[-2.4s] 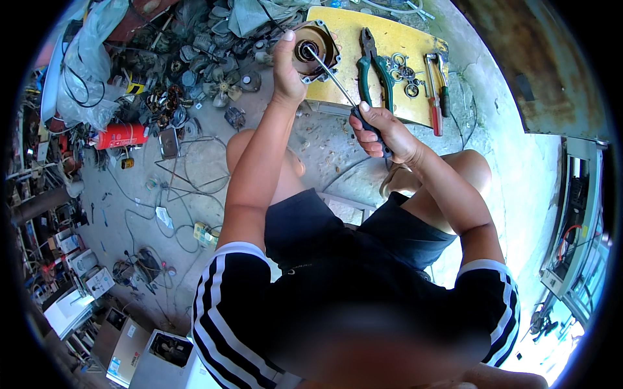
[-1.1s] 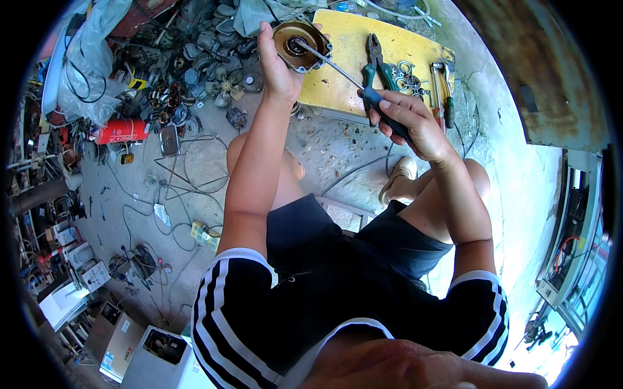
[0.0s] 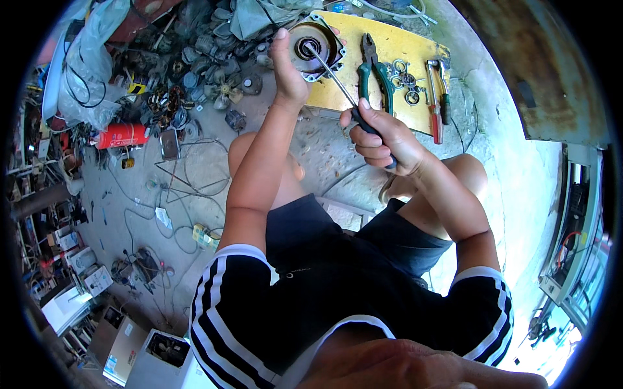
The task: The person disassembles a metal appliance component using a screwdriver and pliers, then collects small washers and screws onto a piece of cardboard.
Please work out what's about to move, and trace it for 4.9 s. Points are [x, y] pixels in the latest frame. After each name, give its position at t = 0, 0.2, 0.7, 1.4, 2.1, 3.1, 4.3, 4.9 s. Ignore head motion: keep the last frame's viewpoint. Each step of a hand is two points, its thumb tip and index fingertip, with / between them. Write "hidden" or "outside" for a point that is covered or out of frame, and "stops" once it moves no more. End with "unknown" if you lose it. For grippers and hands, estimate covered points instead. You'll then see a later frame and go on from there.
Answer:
round metal motor end cover: [312, 49] [316, 48] [316, 55] [287, 44] [296, 45] [303, 52] [289, 47] [296, 39]
blue-handled screwdriver: [350, 101] [351, 102] [361, 90] [361, 69] [358, 75] [353, 91] [383, 67] [370, 72]
left hand: [277, 31]/[331, 29] [286, 30]/[327, 32] [313, 35]/[313, 36] [254, 29]/[298, 27] [260, 24]/[311, 24] [273, 31]/[315, 34] [259, 28]/[288, 26] [262, 25]/[313, 17]
right hand: [364, 99]/[344, 123] [356, 103]/[353, 130] [359, 105]/[377, 106] [377, 94]/[374, 71] [379, 95]/[371, 72] [359, 107]/[365, 97] [397, 80]/[377, 84] [386, 98]/[377, 75]

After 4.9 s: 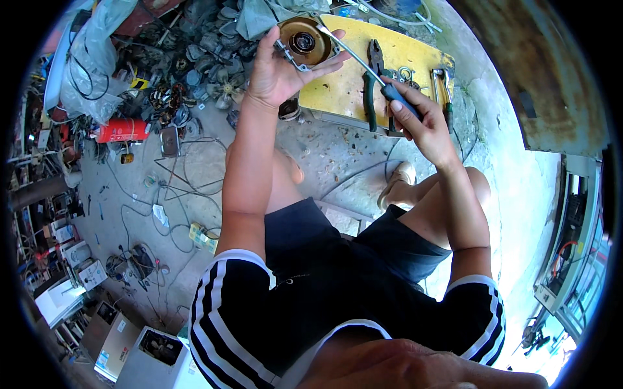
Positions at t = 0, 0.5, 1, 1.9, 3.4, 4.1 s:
round metal motor end cover: [305, 42] [310, 42] [310, 48] [319, 49] [320, 53] [323, 59]
blue-handled screwdriver: [377, 79] [370, 87] [366, 92] [357, 102] [360, 101] [352, 110]
left hand: [272, 26]/[322, 20] [280, 22]/[324, 20] [286, 31]/[324, 21] [299, 31]/[329, 19] [302, 36]/[327, 21] [309, 44]/[335, 28]
right hand: [392, 105]/[383, 82] [384, 108]/[373, 90] [384, 108]/[368, 102] [363, 108]/[359, 132] [359, 111]/[370, 118] [353, 113]/[359, 144]

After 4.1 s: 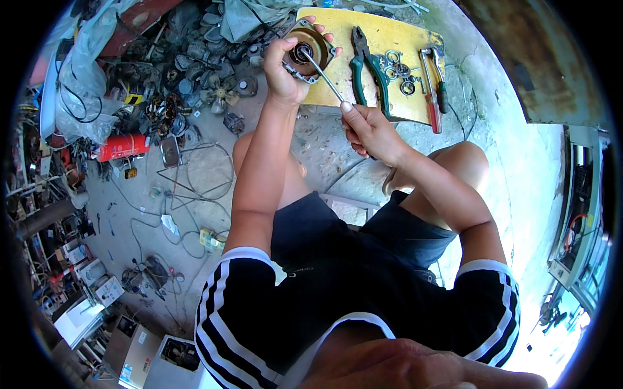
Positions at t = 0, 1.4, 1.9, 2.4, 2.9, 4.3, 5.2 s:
round metal motor end cover: [306, 53] [306, 64] [289, 49] [279, 48] [292, 48] [285, 47] [284, 45]
blue-handled screwdriver: [342, 100] [349, 117] [342, 93] [345, 89] [343, 90] [343, 80] [351, 81]
left hand: [289, 40]/[313, 20] [277, 53]/[323, 33] [260, 39]/[294, 17] [252, 34]/[279, 19] [265, 33]/[291, 16] [261, 33]/[285, 16] [251, 33]/[283, 12]
right hand: [342, 103]/[353, 134] [341, 126]/[363, 145] [359, 95]/[330, 108] [359, 98]/[339, 103] [354, 99]/[337, 104] [348, 94]/[361, 88] [360, 94]/[358, 97]

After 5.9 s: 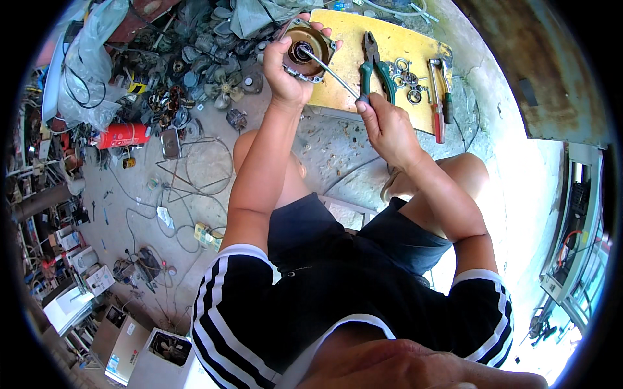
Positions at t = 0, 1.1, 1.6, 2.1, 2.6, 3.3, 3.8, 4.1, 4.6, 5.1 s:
round metal motor end cover: [306, 52] [305, 49] [307, 49] [304, 53] [311, 56] [313, 61] [331, 63] [315, 54] [319, 59] [317, 73]
blue-handled screwdriver: [354, 94] [354, 92] [348, 105] [358, 81] [357, 103] [371, 90] [362, 87] [400, 77] [462, 88] [454, 70]
left hand: [281, 38]/[308, 16] [283, 37]/[306, 16] [274, 40]/[310, 16] [280, 36]/[305, 19] [280, 37]/[322, 23] [286, 35]/[335, 30] [306, 33]/[349, 39] [285, 25]/[327, 31] [274, 30]/[333, 36] [277, 43]/[333, 49]
right hand: [357, 106]/[367, 113] [358, 105]/[359, 95] [362, 98]/[342, 121] [366, 95]/[371, 81] [368, 99]/[347, 123] [378, 96]/[378, 91] [374, 89]/[364, 100] [409, 88]/[408, 81] [471, 97]/[474, 88] [465, 80]/[467, 68]

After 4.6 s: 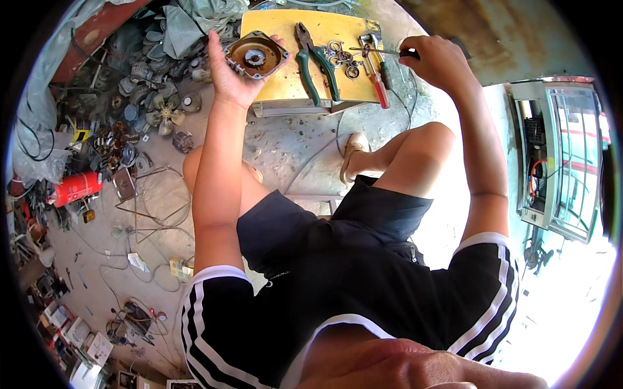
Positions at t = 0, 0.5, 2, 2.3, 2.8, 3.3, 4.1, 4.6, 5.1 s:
round metal motor end cover: [255, 56] [251, 73] [248, 98] [253, 94] [268, 92] [267, 94] [286, 104] [293, 105] [235, 89]
blue-handled screwdriver: [394, 53] [384, 38] [311, 120] [322, 121] [320, 121] [323, 122] [335, 129] [342, 133] [335, 128]
left hand: [210, 36]/[265, 33] [214, 48]/[267, 45] [217, 66]/[262, 63] [231, 64]/[258, 59] [250, 67]/[265, 56] [246, 74]/[273, 66] [305, 116]/[292, 77] [311, 119]/[298, 85] [181, 75]/[234, 53]
right hand: [405, 58]/[406, 50] [396, 44]/[396, 34] [330, 139]/[323, 114] [345, 139]/[335, 119] [341, 140]/[333, 122] [345, 141]/[337, 122] [350, 142]/[347, 125] [365, 143]/[361, 126] [357, 145]/[354, 123]

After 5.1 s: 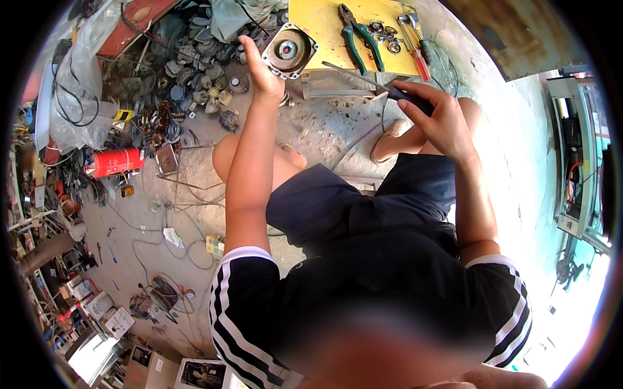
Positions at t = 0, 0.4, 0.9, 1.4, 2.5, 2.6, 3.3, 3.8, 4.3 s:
round metal motor end cover: [288, 51] [227, 61] [276, 104] [273, 93] [278, 93] stops
blue-handled screwdriver: [382, 88] [377, 98] [381, 121] [379, 112] [289, 54] [283, 34] [270, 61] [285, 77] [305, 75]
green-handled pliers: [355, 33] [355, 33] [355, 33] [355, 33] [355, 33] [355, 26] [430, 40] [460, 52] [451, 57]
left hand: [235, 41]/[285, 26] [203, 56]/[223, 53] [268, 103]/[269, 105] [271, 88]/[273, 92] [288, 40]/[290, 36] [279, 48]/[276, 32] [264, 77]/[268, 61] [281, 96]/[281, 78] [300, 90]/[305, 72]
right hand: [402, 103]/[398, 84] [396, 110]/[391, 93] [393, 128]/[390, 115] [392, 122]/[388, 107] [355, 60]/[383, 43] [359, 49]/[380, 49] [443, 66]/[420, 56] [467, 82]/[445, 63] [458, 85]/[437, 70]

